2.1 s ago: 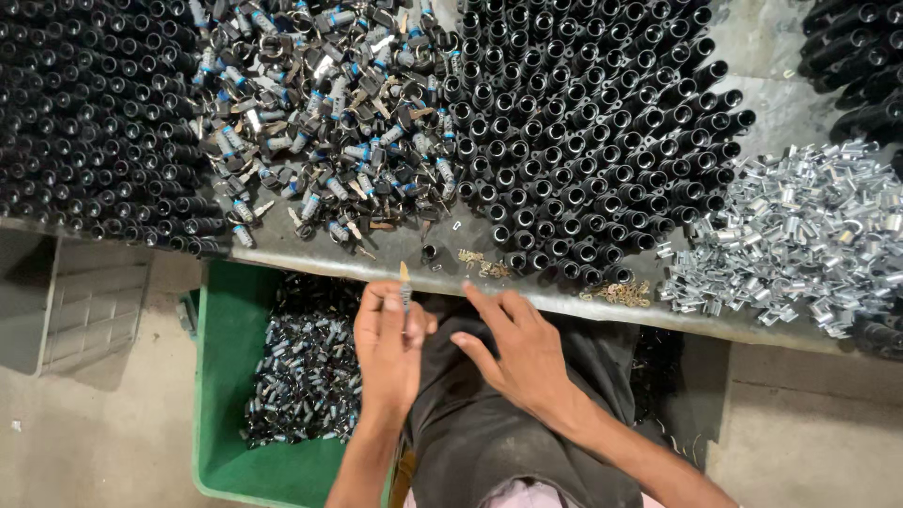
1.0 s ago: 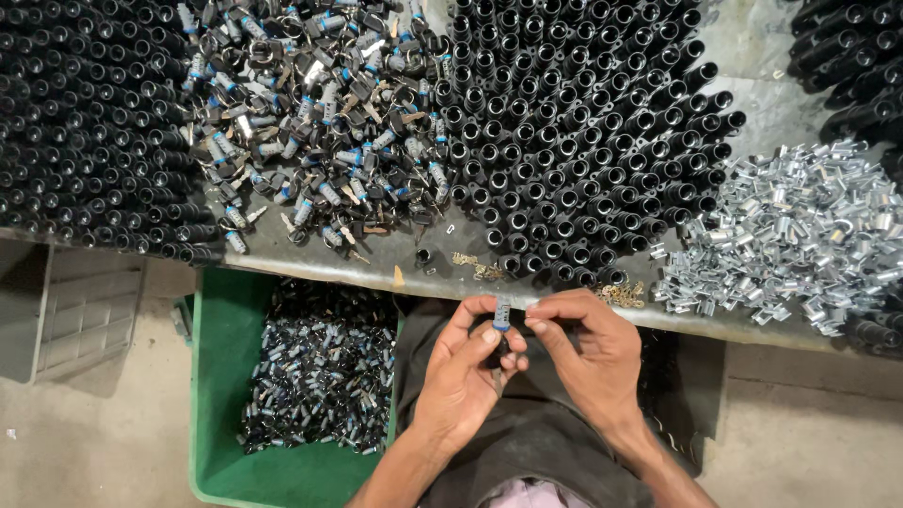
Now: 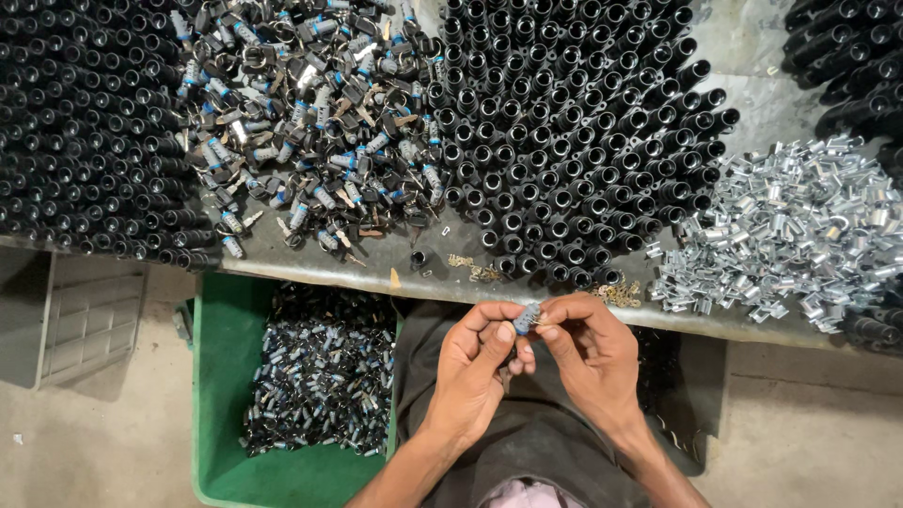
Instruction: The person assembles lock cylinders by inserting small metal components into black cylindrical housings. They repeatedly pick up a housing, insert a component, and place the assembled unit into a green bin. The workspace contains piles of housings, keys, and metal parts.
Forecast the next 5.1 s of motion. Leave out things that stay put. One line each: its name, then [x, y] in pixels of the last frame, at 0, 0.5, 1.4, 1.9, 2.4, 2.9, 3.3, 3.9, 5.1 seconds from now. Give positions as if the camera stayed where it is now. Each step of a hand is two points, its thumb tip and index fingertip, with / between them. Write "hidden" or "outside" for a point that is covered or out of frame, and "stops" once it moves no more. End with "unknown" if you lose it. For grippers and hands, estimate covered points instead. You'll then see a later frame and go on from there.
grey and blue lock core with keys: [523, 323] [525, 323] [511, 352] [531, 344] [534, 325] [527, 329] [595, 347] hidden hidden
black cylindrical lock housing: [419, 261] [419, 261] [419, 261] [419, 261] [477, 301] [503, 324] hidden hidden hidden
grey and blue lock core with keys: hidden hidden hidden hidden hidden hidden hidden [434, 174] [516, 310]
left hand: [506, 326]/[521, 313] [515, 333]/[524, 315] [502, 319]/[506, 324] [518, 339]/[511, 344] [485, 297]/[476, 277] [500, 328]/[522, 304] [555, 372]/[558, 322] [432, 176]/[441, 160] [511, 320]/[509, 312]
right hand: [544, 328]/[549, 317] [547, 332]/[552, 322] [529, 362]/[530, 355] [536, 347]/[521, 334] [542, 324]/[518, 309] [518, 339]/[535, 326] [570, 363]/[574, 342] [546, 313]/[541, 295] [527, 320]/[531, 306]

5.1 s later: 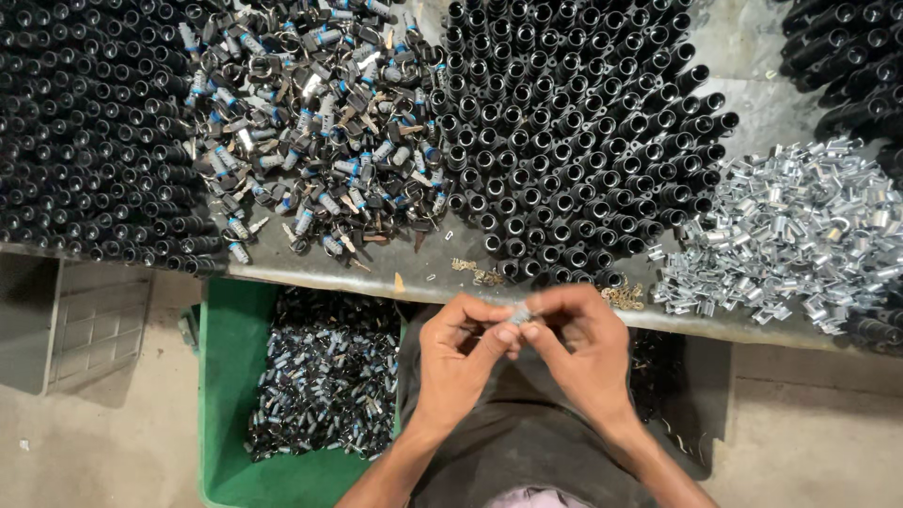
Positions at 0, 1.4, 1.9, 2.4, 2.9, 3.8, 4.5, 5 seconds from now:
grey and blue lock core with keys: [518, 316] [539, 321] [538, 336] [518, 340] [528, 327] hidden hidden hidden
grey and blue lock core with keys: hidden hidden hidden hidden hidden [437, 196] [434, 202] [469, 287]
left hand: [512, 326]/[511, 317] [505, 317]/[522, 292] [496, 327]/[510, 304] [493, 347]/[505, 333] [485, 353]/[504, 307] [443, 215]/[434, 193] [437, 217]/[423, 209] [458, 286]/[471, 278]
right hand: [529, 325]/[532, 311] [525, 329]/[539, 314] [514, 339]/[527, 327] [512, 353]/[519, 336] [510, 335]/[514, 332] [577, 379]/[559, 354] [493, 309]/[494, 298] [509, 309]/[516, 300]

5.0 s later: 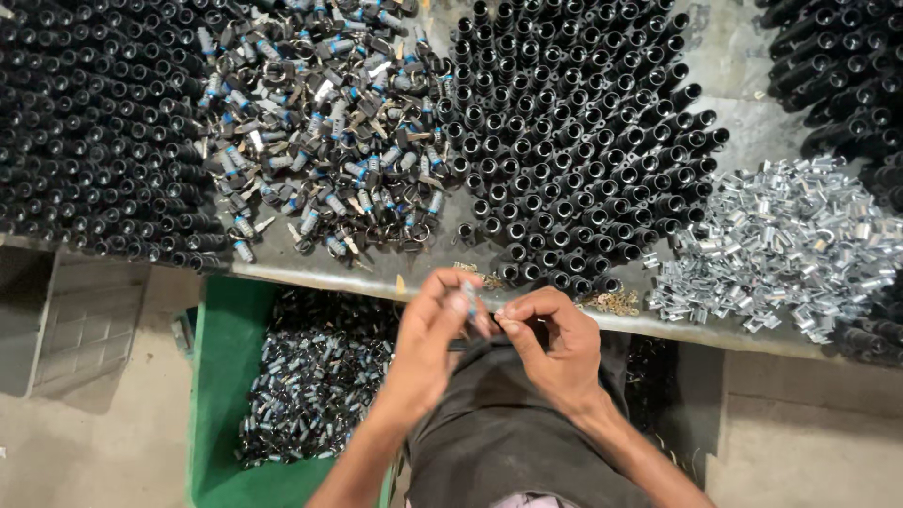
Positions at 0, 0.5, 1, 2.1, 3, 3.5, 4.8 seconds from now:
grey and blue lock core with keys: [468, 298] [496, 309] [515, 317] [553, 328] [530, 320] [616, 350] hidden
grey and blue lock core with keys: [435, 206] [435, 206] [435, 206] [435, 206] [435, 206] [435, 206] [481, 313]
left hand: [459, 296]/[471, 289] [487, 316]/[496, 308] [504, 323]/[510, 317] [507, 303]/[495, 292] [504, 321]/[522, 298] [564, 381]/[580, 341] [467, 317]/[480, 309]
right hand: [507, 320]/[514, 311] [508, 316]/[519, 309] [527, 324]/[535, 316] [565, 325]/[546, 314] [522, 332]/[534, 318] [589, 357]/[598, 336] [508, 317]/[511, 306]

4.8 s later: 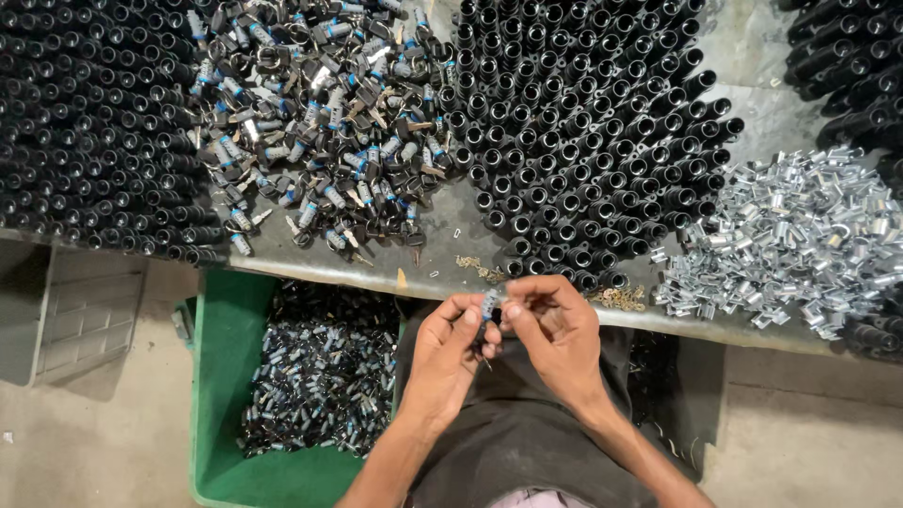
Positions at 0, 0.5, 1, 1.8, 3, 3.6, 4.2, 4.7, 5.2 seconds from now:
grey and blue lock core with keys: [488, 309] [518, 316] [559, 312] [538, 313] hidden hidden hidden hidden hidden
black cylindrical lock housing: hidden hidden [507, 291] [517, 309] hidden hidden hidden hidden hidden
grey and blue lock core with keys: hidden hidden hidden hidden [383, 153] [438, 278] [489, 306] [515, 311] [542, 325]
left hand: [472, 311]/[485, 303] [510, 328]/[513, 317] [514, 294]/[506, 272] [517, 321]/[525, 306] [382, 147]/[372, 151] [443, 286]/[441, 275] [488, 309]/[500, 306] [512, 323]/[511, 303] [539, 339]/[527, 315]
right hand: [515, 311]/[518, 301] [530, 319]/[530, 310] [570, 325]/[548, 298] [527, 322]/[554, 315] [483, 308]/[484, 281] [508, 306]/[517, 298] [538, 317]/[535, 299] [534, 318]/[542, 307] [552, 327]/[549, 316]

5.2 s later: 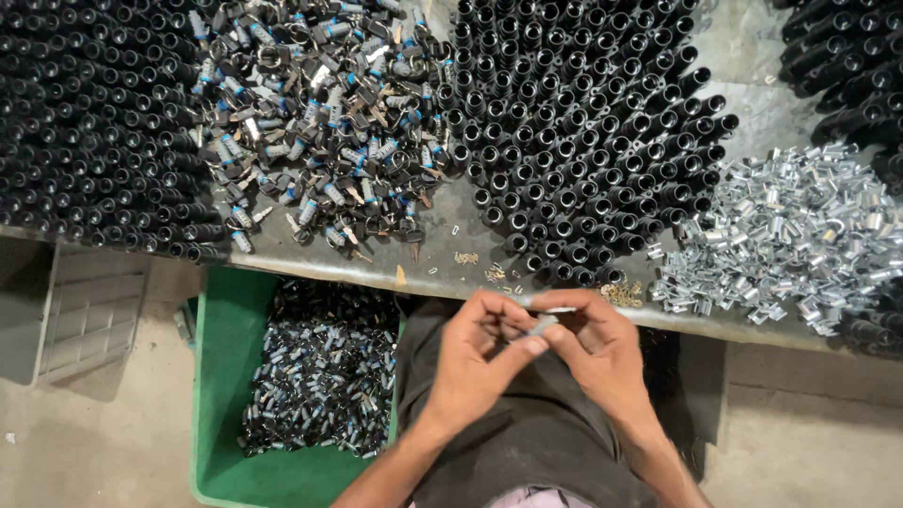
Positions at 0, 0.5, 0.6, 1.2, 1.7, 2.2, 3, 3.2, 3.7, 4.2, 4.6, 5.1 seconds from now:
grey and blue lock core with keys: [540, 326] [579, 325] [571, 320] [545, 322] [584, 325] hidden hidden hidden hidden hidden hidden hidden
black cylindrical lock housing: hidden [532, 289] [526, 306] [525, 319] hidden hidden hidden hidden hidden hidden hidden hidden
grey and blue lock core with keys: hidden hidden hidden hidden hidden [421, 195] [513, 304] [518, 308] [594, 324] [553, 325] [548, 319] hidden
black cylindrical lock housing: hidden hidden hidden hidden hidden hidden hidden hidden [523, 254] [532, 314] [532, 314] hidden
left hand: [537, 339]/[526, 316] [539, 300]/[526, 285] [529, 318]/[523, 294] [518, 322]/[535, 300] [555, 350]/[574, 305] [429, 204]/[407, 201] [501, 310]/[511, 301] [507, 313]/[515, 301] [528, 260]/[518, 251] [528, 319]/[550, 296] [517, 314]/[540, 289] [485, 282]/[464, 280]
right hand: [551, 327]/[548, 317] [598, 321]/[574, 307] [581, 328]/[558, 302] [535, 330]/[554, 318] [564, 338]/[574, 319] [518, 326]/[514, 295] [529, 309]/[538, 302] [534, 313]/[545, 305] [597, 319]/[581, 307] [551, 335]/[549, 315] [539, 324]/[552, 314] [616, 388]/[609, 345]

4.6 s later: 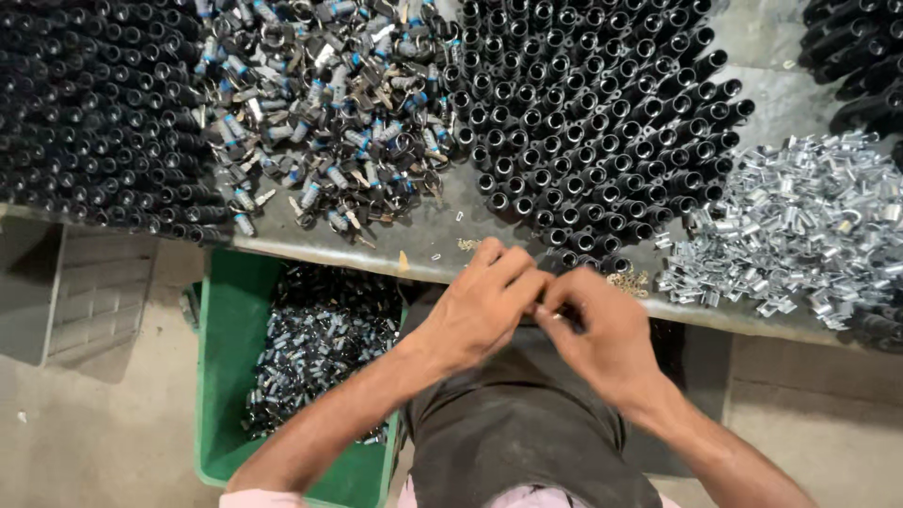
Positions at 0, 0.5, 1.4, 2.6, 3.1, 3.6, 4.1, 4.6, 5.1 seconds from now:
grey and blue lock core with keys: hidden hidden [362, 172] [501, 288] [578, 302] [520, 295] [585, 310] hidden hidden
black cylindrical lock housing: hidden hidden hidden hidden [479, 239] [498, 291] hidden hidden hidden
grey and blue lock core with keys: hidden hidden hidden hidden hidden hidden hidden [434, 175] [497, 290]
left hand: [518, 306]/[541, 280] [486, 274]/[465, 271] [399, 195]/[384, 188] [490, 294]/[494, 289] [494, 241]/[484, 232] [506, 298]/[520, 273] [557, 336]/[570, 295] [442, 182]/[416, 178] [483, 285]/[500, 279]
right hand: [541, 315]/[555, 306] [620, 380]/[614, 336] [518, 311]/[518, 300] [517, 295]/[527, 290] [575, 306]/[552, 293] [530, 307]/[526, 284] [563, 324]/[585, 307] [511, 308]/[506, 283] [522, 292]/[525, 280]

